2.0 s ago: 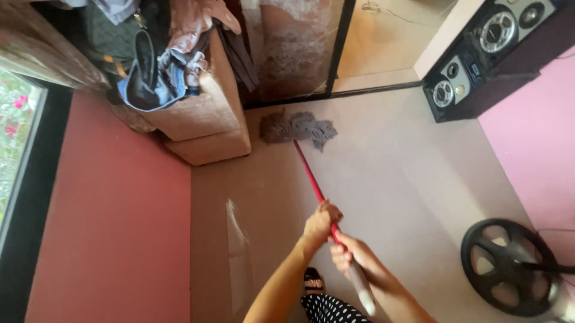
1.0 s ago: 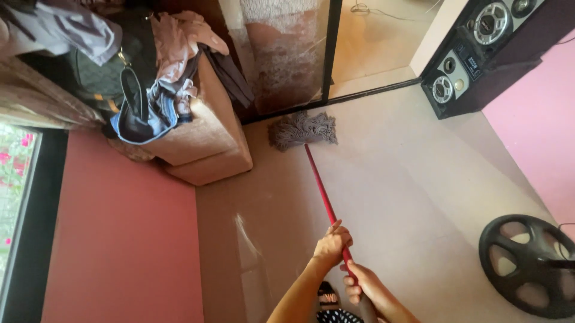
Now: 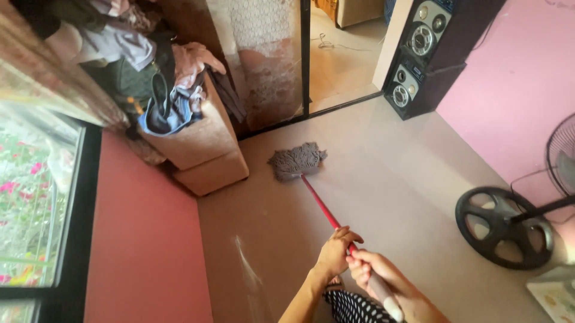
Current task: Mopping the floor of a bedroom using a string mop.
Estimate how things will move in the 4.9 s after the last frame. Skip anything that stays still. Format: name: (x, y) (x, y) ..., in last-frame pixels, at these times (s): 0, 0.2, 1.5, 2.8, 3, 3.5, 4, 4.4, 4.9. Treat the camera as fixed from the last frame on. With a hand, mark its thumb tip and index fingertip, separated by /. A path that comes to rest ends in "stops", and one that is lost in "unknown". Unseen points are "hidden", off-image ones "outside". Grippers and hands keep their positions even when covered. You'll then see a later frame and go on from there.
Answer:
grey string mop with red handle: (321, 204) (324, 274) outside (432, 286) (428, 264) (424, 178) (422, 151) (415, 135) (409, 130)
left hand: (359, 253)/(360, 243) outside/(360, 321) outside outside outside (472, 226)/(461, 232) (466, 197)/(455, 203) (460, 174)/(450, 180) (451, 177)/(440, 180)
right hand: (352, 252)/(349, 261) outside outside outside outside (461, 236)/(470, 245) (458, 205)/(466, 211) (454, 179)/(453, 187) (448, 172)/(448, 178)

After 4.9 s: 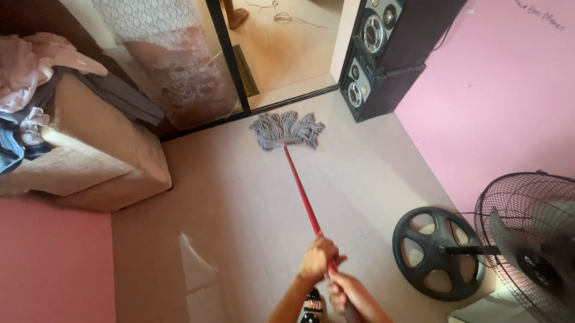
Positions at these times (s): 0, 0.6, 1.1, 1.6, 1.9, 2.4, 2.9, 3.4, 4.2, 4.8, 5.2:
grey string mop with red handle: (302, 192) (292, 278) outside outside outside outside outside outside outside (356, 228) (353, 231)
left hand: (345, 257)/(333, 259) outside outside outside outside outside outside outside outside (370, 308)/(360, 301) outside/(363, 314)
right hand: (329, 269)/(327, 278) outside outside outside outside outside outside outside outside outside/(356, 310) outside/(355, 322)

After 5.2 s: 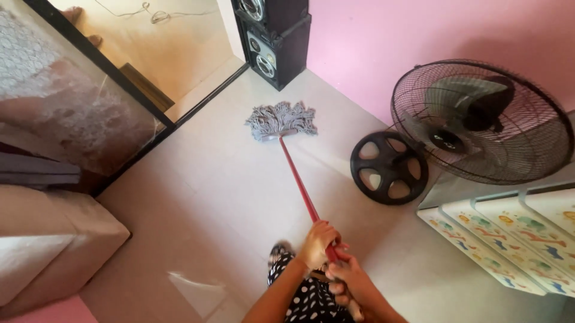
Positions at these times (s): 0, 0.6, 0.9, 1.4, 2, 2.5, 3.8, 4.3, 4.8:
grey string mop with red handle: (299, 182) (257, 158) (257, 203) (284, 294) (290, 220) (294, 169) (296, 251) (294, 269) (305, 199)
left hand: (349, 243)/(336, 243) (293, 226)/(282, 226) (299, 282)/(289, 280) outside (315, 306)/(304, 304) (313, 241)/(301, 240) outside outside (315, 284)/(316, 281)
right hand: (329, 264)/(332, 252) (270, 241)/(276, 232) (273, 304)/(277, 288) outside outside/(299, 313) (290, 253)/(300, 244) outside unknown

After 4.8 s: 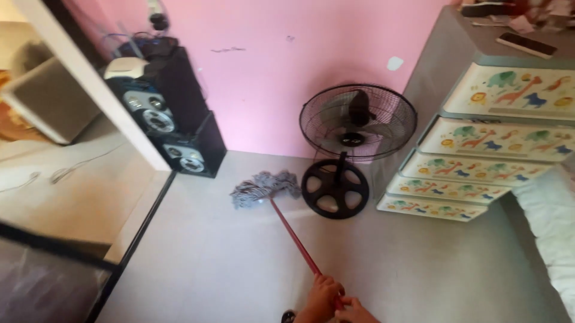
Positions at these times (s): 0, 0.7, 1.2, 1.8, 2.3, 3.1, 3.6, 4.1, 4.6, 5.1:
grey string mop with red handle: (293, 234) (268, 196) (280, 174) (290, 177) (282, 169) (363, 288) (434, 291) (535, 296) (447, 249) (381, 238)
left hand: (345, 299)/(344, 296) (322, 236)/(319, 233) (326, 207)/(323, 196) (323, 206)/(321, 200) (296, 182)/(292, 188) outside (556, 319)/outside outside (516, 256)/(509, 265) (466, 252)/(462, 261)
right hand: (333, 314)/(339, 302) (317, 242)/(319, 240) (321, 207)/(318, 204) (323, 215)/(327, 213) (298, 195)/(303, 197) outside outside/(516, 312) outside (549, 279)/(523, 261) (485, 275)/(463, 252)

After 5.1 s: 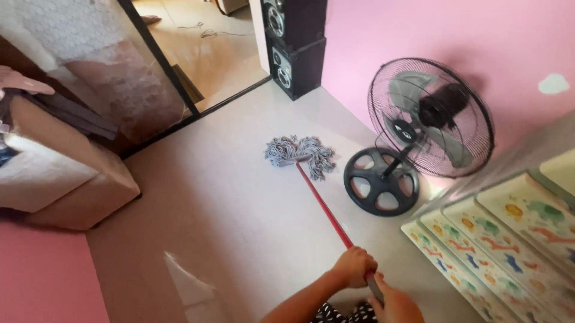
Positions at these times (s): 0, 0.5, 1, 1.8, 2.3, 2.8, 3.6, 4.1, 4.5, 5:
grey string mop with red handle: (322, 203) (322, 155) (346, 153) (294, 88) (283, 95) (348, 107) (274, 71) (254, 66) (239, 57) (261, 91)
left hand: (378, 274)/(368, 277) (367, 197)/(366, 198) (422, 179)/(411, 185) (341, 110)/(334, 117) (331, 122)/(324, 128) (426, 105)/(411, 119) (321, 88)/(312, 92) (304, 67)/(297, 76) (287, 60)/(280, 70) (307, 116)/(301, 118)
right hand: (370, 299)/(377, 272) (371, 212)/(367, 196) (427, 200)/(417, 181) (336, 112)/(337, 106) (332, 132)/(325, 120) (428, 138)/(418, 122) (315, 98)/(315, 86) (305, 83)/(302, 74) (282, 68)/(284, 63) (312, 132)/(307, 119)

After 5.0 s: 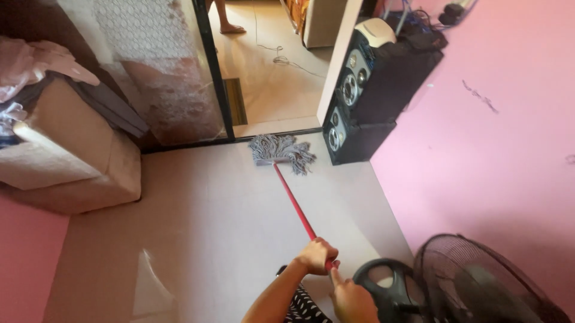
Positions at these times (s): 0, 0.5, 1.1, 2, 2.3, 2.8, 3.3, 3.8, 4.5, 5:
grey string mop with red handle: (294, 201) (331, 301) (296, 231) (270, 222) (262, 233) (255, 217) (274, 290) (287, 301) (272, 211) (271, 230)
left hand: (334, 263)/(326, 262) outside (332, 292)/(326, 290) (312, 296)/(298, 296) (295, 318)/(291, 317) (284, 270)/(287, 267) outside outside (286, 259)/(292, 250) (289, 301)/(301, 282)
right hand: (331, 293)/(333, 266) outside (325, 322)/(329, 295) (297, 320)/(299, 291) outside/(292, 316) (268, 288)/(274, 277) outside outside (286, 258)/(286, 276) (293, 310)/(292, 318)

